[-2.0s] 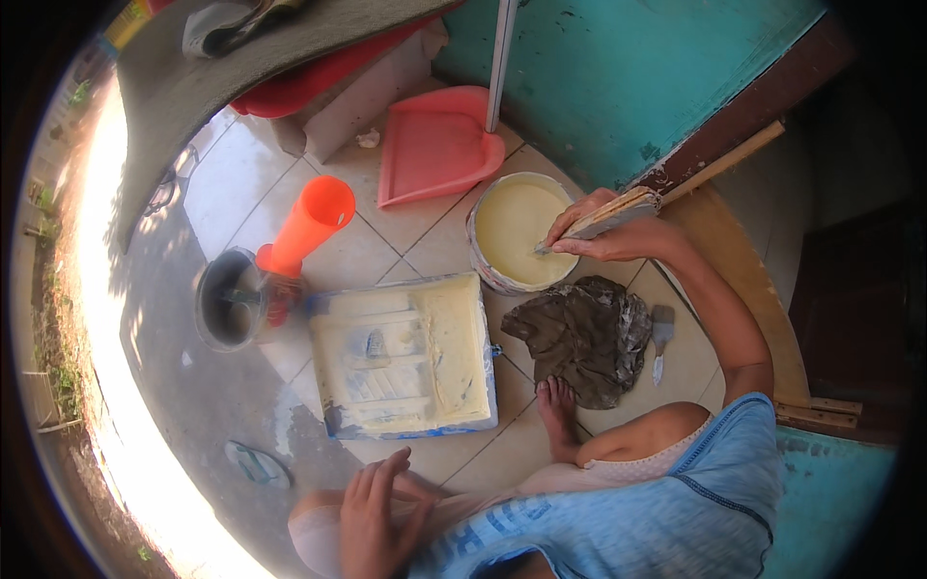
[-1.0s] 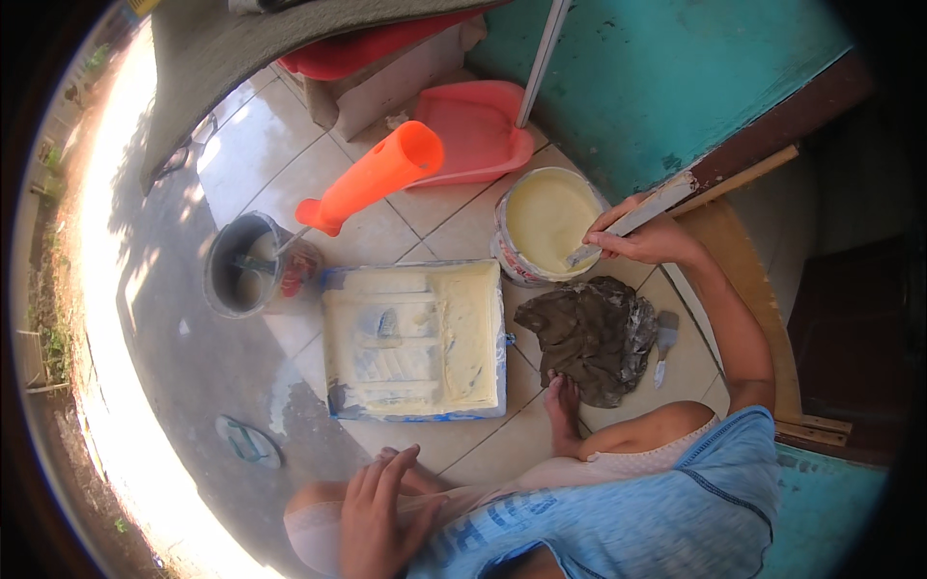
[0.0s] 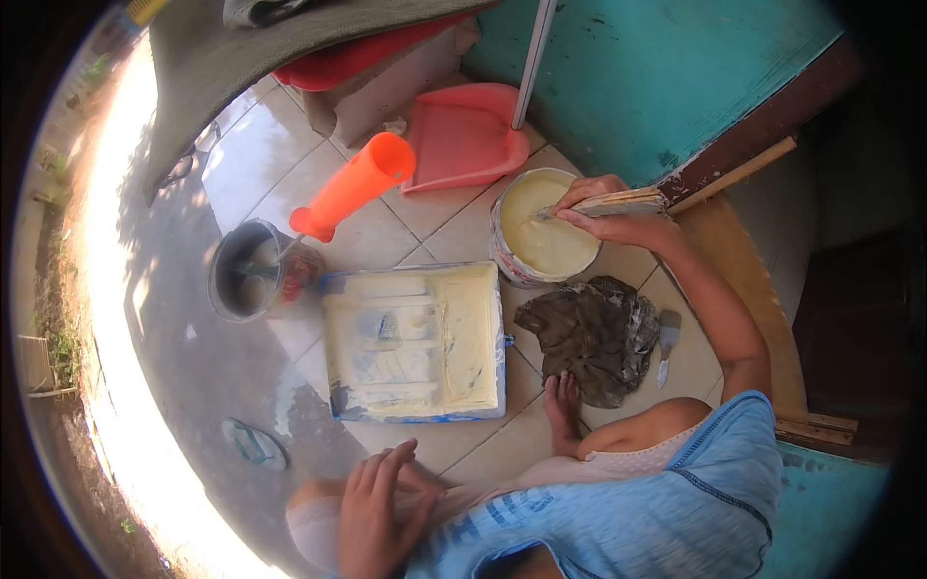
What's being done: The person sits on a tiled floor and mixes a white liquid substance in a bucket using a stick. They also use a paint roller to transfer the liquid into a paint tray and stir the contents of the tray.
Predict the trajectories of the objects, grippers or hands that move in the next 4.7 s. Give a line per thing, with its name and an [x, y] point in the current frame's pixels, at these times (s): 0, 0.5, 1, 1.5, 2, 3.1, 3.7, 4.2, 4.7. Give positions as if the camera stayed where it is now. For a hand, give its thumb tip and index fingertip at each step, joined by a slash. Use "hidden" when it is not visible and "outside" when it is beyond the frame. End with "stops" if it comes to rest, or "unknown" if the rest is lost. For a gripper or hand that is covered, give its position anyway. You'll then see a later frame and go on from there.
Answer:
paint-stained wooden stirring stick: [594, 207] [590, 217] [635, 185] [590, 190] [601, 226] [606, 227] [626, 224] [652, 224] [701, 200]
right hand: [562, 216]/[563, 212] [559, 245]/[557, 238] [610, 199]/[614, 200] [567, 205]/[569, 201] [580, 234]/[579, 233] [581, 233]/[580, 227] [611, 219]/[601, 224] [709, 210]/[694, 215] [789, 203]/[772, 198]

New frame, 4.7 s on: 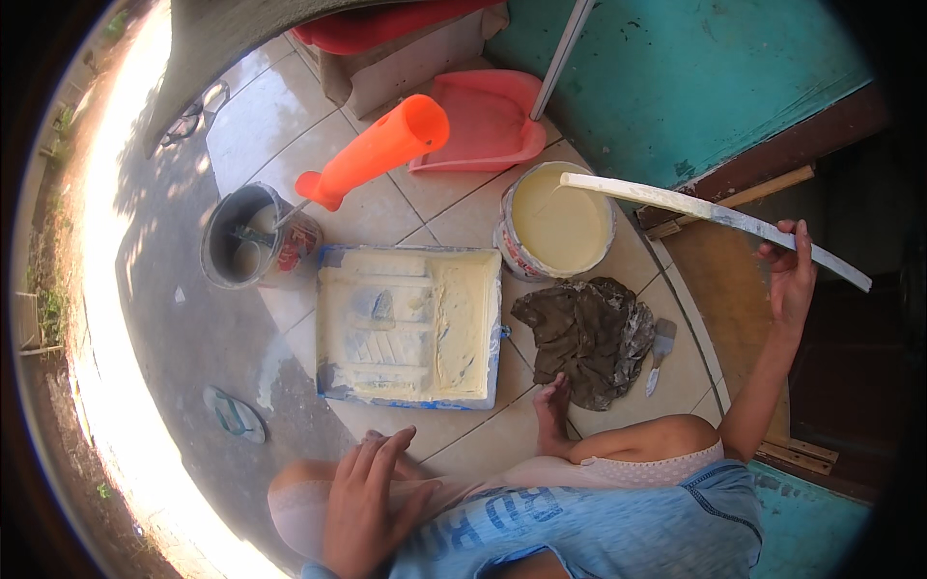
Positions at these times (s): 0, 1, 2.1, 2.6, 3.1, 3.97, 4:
paint-stained wooden stirring stick: [717, 214] [664, 225] [645, 219] [647, 218] [645, 213] [653, 219] [654, 217]
right hand: [803, 230]/[787, 222] [655, 216]/[649, 223] [622, 213]/[623, 217] [623, 211]/[619, 217] [622, 206]/[619, 209] [624, 218]/[623, 226] [625, 214]/[624, 221]

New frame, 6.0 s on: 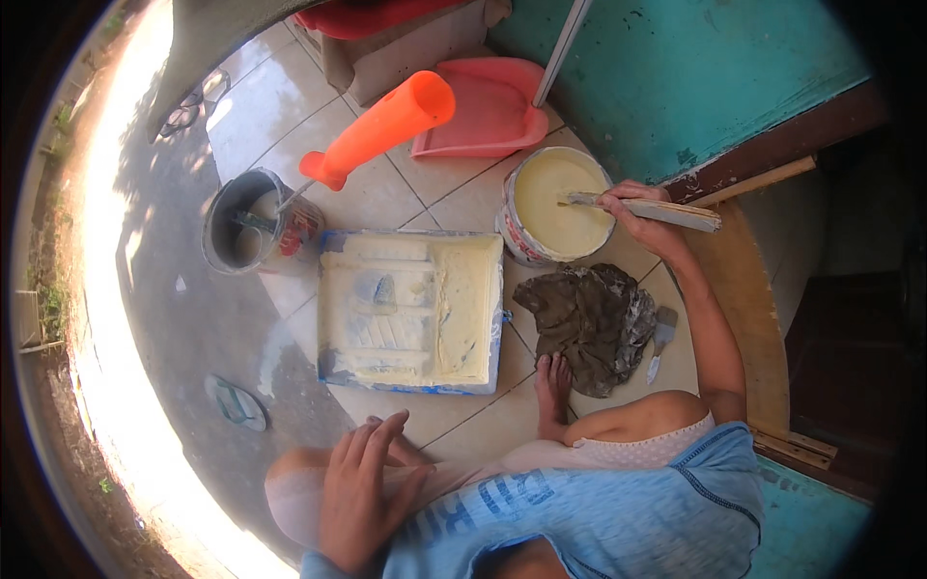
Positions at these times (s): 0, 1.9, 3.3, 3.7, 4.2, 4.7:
paint-stained wooden stirring stick: [627, 206] [697, 194] [658, 218] [656, 209] [635, 221] [635, 221]
small clear plastic cup: [267, 206] [267, 206] [267, 206] [267, 206] [267, 206] [284, 214]
right hand: [607, 200]/[606, 203] [743, 186]/[723, 189] [686, 199]/[668, 211] [645, 198]/[640, 202] [396, 291]/[407, 281] [270, 223]/[273, 217]

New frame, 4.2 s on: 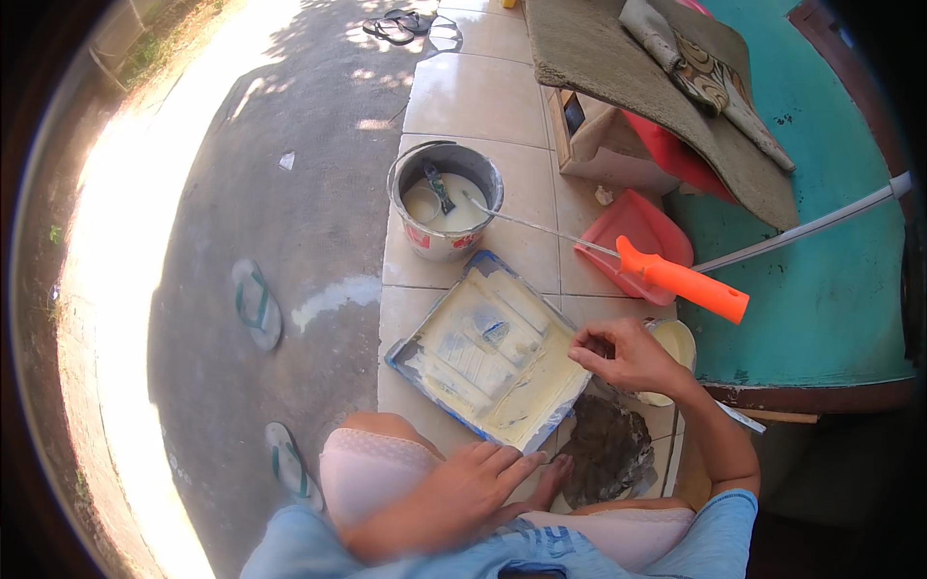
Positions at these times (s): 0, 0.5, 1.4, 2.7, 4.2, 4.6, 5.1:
small clear plastic cup: [452, 190] [455, 199] [451, 200] [669, 362] [509, 292] [435, 231] [434, 207]
left hand: [529, 511]/[542, 453] [475, 526]/[501, 467] [478, 547]/[502, 491] [481, 538]/[518, 485] [477, 541]/[505, 487] [474, 525]/[504, 465] [480, 498]/[502, 446]
right hand: [574, 356]/[576, 353] [437, 195]/[442, 193] [469, 191]/[473, 193] [681, 367]/[679, 370] [524, 307]/[530, 315] [446, 284]/[456, 270] [713, 405]/[700, 404]

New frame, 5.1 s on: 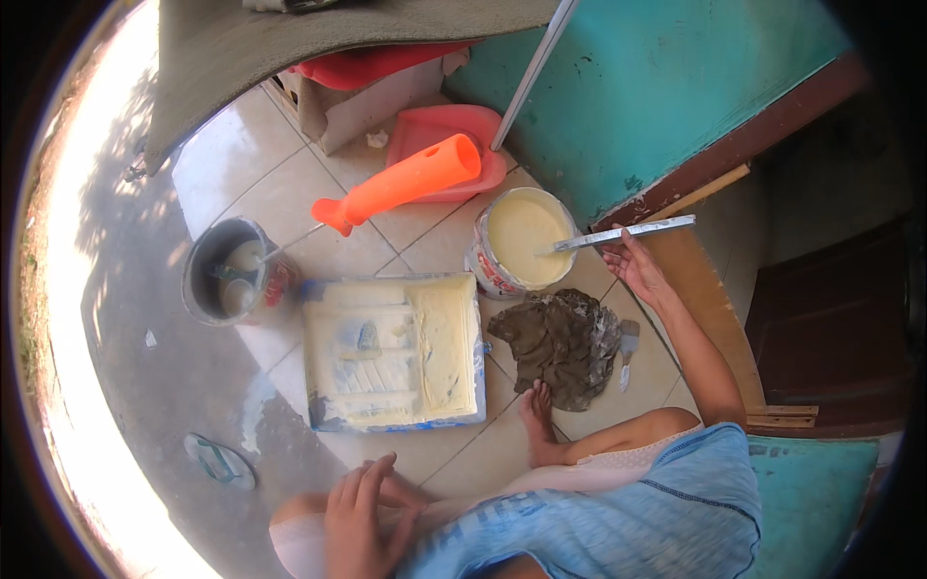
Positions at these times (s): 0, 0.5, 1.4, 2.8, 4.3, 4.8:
paint-stained wooden stirring stick: [613, 234] [623, 215] [616, 210] [622, 211] [611, 213] [589, 192]
left hand: [415, 510]/[389, 459] [430, 480]/[398, 433] [429, 470]/[404, 420] [437, 467]/[407, 420] stops
right hand: [623, 232]/[612, 238] [583, 194]/[599, 230] [575, 198]/[579, 225] [575, 211]/[588, 231] [570, 206]/[584, 231] [555, 181]/[564, 206]

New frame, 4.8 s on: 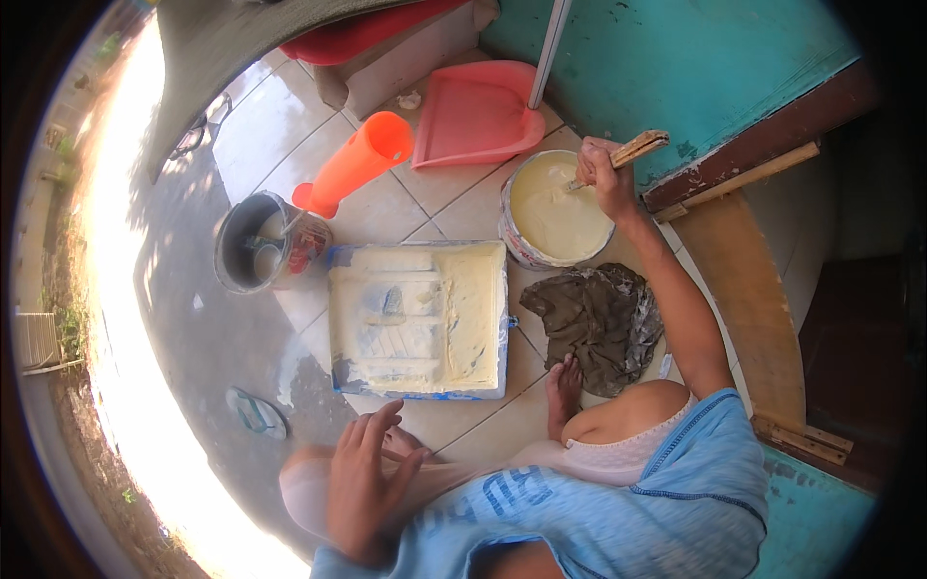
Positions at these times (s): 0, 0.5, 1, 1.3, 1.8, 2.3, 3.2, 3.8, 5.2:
paint-stained wooden stirring stick: [605, 162] [559, 168] [619, 193] [591, 160] [584, 176] [618, 195] [602, 153] [633, 178] [608, 184]
left hand: [425, 455]/[398, 405] [429, 455]/[400, 403] [427, 454]/[400, 403] [426, 452]/[397, 402] [426, 455]/[401, 403] [428, 452]/[402, 402] [479, 566]/[514, 564] outside [502, 458]/[513, 427]
right hand: [587, 145]/[598, 174] [532, 160]/[555, 186] [608, 164]/[620, 194] [574, 137]/[585, 166] [561, 158]/[577, 187] [598, 170]/[614, 202] [586, 134]/[595, 163] [631, 135]/[638, 165] [588, 162]/[598, 191]

